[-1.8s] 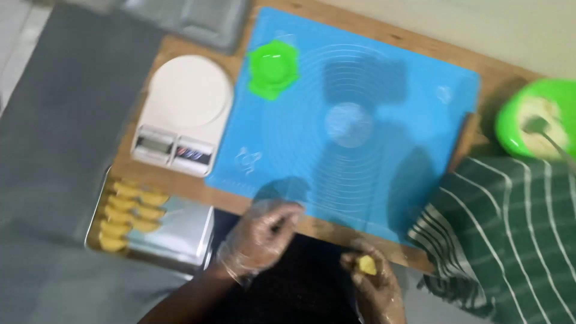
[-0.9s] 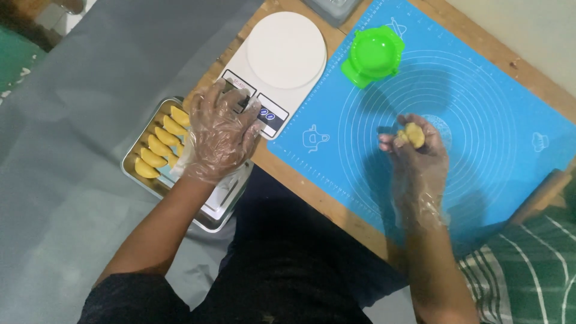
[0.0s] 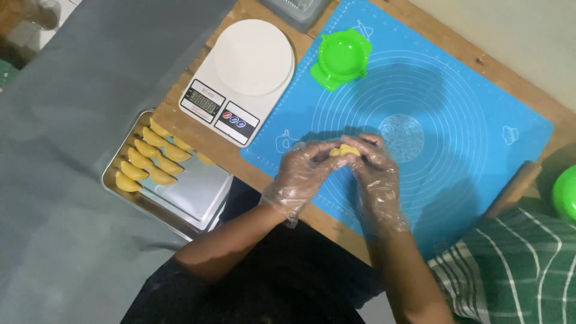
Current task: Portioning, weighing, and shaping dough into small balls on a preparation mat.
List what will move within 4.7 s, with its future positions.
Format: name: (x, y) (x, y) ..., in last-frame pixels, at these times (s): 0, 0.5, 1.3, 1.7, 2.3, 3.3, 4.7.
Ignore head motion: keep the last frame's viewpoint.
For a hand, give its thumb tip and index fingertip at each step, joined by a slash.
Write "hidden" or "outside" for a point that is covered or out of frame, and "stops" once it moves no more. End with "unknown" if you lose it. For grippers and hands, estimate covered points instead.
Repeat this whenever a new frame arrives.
yellow dough lump: (346, 150) (333, 148) (343, 146) (332, 153) (325, 150) (242, 61) (255, 55)
left hand: (351, 162)/(346, 143) (349, 158)/(340, 133) (345, 147)/(340, 135) (338, 155)/(334, 138) (338, 148)/(336, 127) (38, 27)/outside (252, 56)/(248, 54)
right hand: (342, 153)/(346, 138) (326, 161)/(339, 142) (343, 154)/(363, 136) (341, 154)/(348, 149) (339, 156)/(350, 141) (381, 148)/(387, 144) (379, 147)/(383, 142)

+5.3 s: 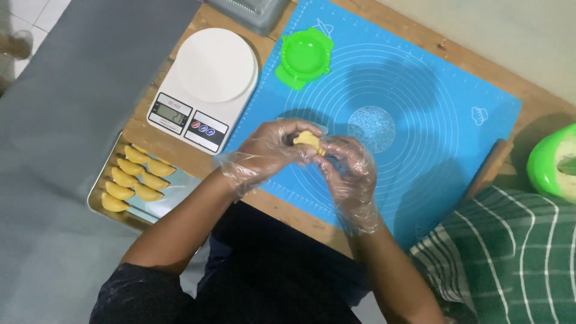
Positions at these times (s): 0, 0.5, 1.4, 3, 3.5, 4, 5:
yellow dough lump: (308, 140) (306, 139) (286, 135) (207, 64) stops
small yellow dough scrap: hidden hidden (340, 145) (348, 131) (343, 134) (333, 140) (310, 155)
left hand: (318, 150)/(322, 132) (319, 152)/(317, 129) (298, 148)/(303, 133) unknown
right hand: (314, 157)/(323, 140) (321, 150)/(330, 140) (342, 141)/(349, 140) (342, 136)/(355, 129) (345, 133)/(349, 123) (331, 145)/(333, 126) (315, 151)/(321, 156)

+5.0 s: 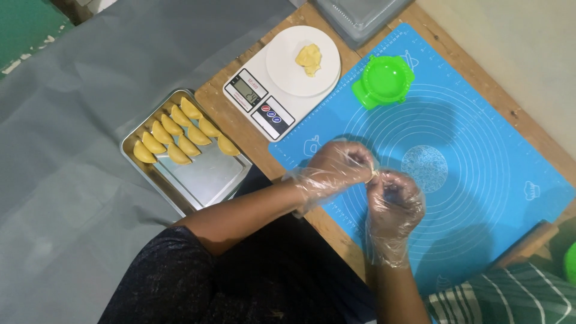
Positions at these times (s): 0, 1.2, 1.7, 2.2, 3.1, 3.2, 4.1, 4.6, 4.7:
yellow dough lump: (309, 59) (309, 59) (309, 59) (309, 59) (304, 55) (301, 58) (574, 273) outside outside
small yellow dough scrap: (374, 173) (413, 165) (414, 165) (413, 163) (409, 164) (409, 167) hidden hidden hidden
green checked cloth: (513, 295) (513, 295) (513, 295) (513, 295) (513, 295) (513, 295) (513, 295) outside outside
right hand: (378, 170)/(385, 177) (417, 164)/(421, 159) (422, 164)/(421, 162) (420, 164)/(419, 161) (412, 173)/(416, 169) (405, 169)/(415, 169) (475, 300)/(457, 286) outside outside

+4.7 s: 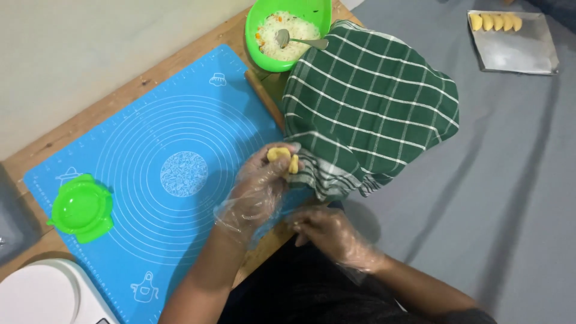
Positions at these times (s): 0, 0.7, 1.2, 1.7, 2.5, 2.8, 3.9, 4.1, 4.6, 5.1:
yellow dough lump: (283, 157) (256, 169) (263, 170) (265, 168) (270, 165) (260, 173) (148, 180) (149, 180) (154, 183) (151, 185)
green checked cloth: (369, 108) (344, 123) (334, 115) (334, 113) (348, 119) (348, 115) (339, 123) stops
left hand: (290, 158)/(295, 147) (258, 166)/(266, 150) (270, 168)/(276, 156) (272, 169)/(278, 158) (279, 169)/(276, 151) (270, 174)/(269, 167) (166, 187)/(138, 160) (149, 183)/(139, 165) (165, 184)/(159, 173) (154, 188)/(155, 173)
right hand: (293, 226)/(289, 218) (312, 208)/(300, 202) (313, 224)/(300, 218) (313, 228)/(300, 220) (298, 227)/(287, 213) (308, 237)/(294, 229) (135, 187)/(142, 173) (159, 187)/(151, 170) (169, 181)/(169, 177) (163, 187)/(166, 182)

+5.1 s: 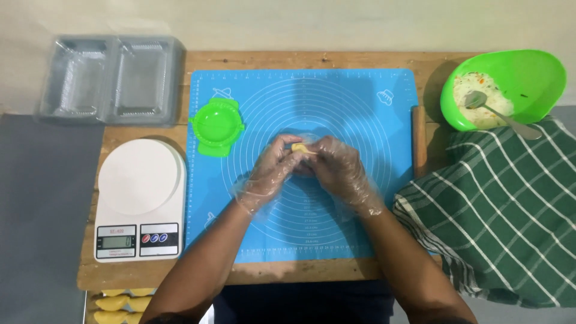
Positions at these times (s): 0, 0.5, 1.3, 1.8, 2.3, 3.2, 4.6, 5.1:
yellow dough lump: (301, 148) (301, 160) (298, 151) (300, 164) (303, 153) (307, 156) stops
left hand: (306, 153)/(308, 139) (305, 159)/(301, 146) (307, 153)/(301, 151) (305, 150)/(300, 149) (295, 145)/(297, 139) (302, 146)/(297, 154) (301, 142)/(300, 145) (311, 154)/(301, 148)
right hand: (303, 154)/(309, 152) (290, 173)/(293, 139) (306, 159)/(310, 161) (293, 172)/(296, 138) (293, 158)/(297, 143) (299, 160)/(304, 155) (303, 151)/(305, 151) (297, 165)/(300, 143)

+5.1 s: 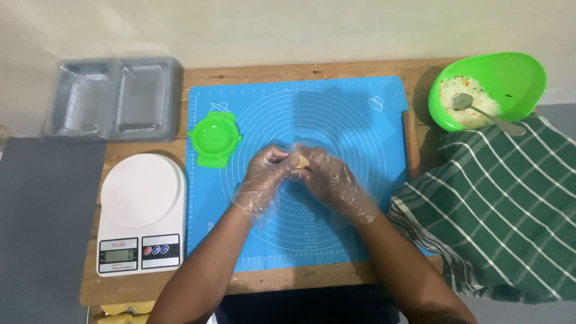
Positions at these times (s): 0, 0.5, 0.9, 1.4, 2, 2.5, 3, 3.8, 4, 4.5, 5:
left hand: (306, 159)/(296, 154) (291, 153)/(287, 146) (305, 159)/(300, 146) (301, 163)/(298, 154) (300, 161)/(296, 149) (304, 157)/(304, 144) (294, 156)/(295, 146) (299, 161)/(296, 146) (295, 159)/(297, 149) (295, 153)/(296, 147) (296, 153)/(295, 151)
right hand: (293, 171)/(295, 150) (280, 172)/(280, 141) (304, 154)/(306, 154) (299, 167)/(305, 163) (306, 158)/(314, 158) (295, 163)/(300, 157) (297, 170)/(302, 154) (303, 155)/(308, 154) (287, 163)/(289, 142) (289, 163)/(291, 148) (300, 163)/(302, 158)

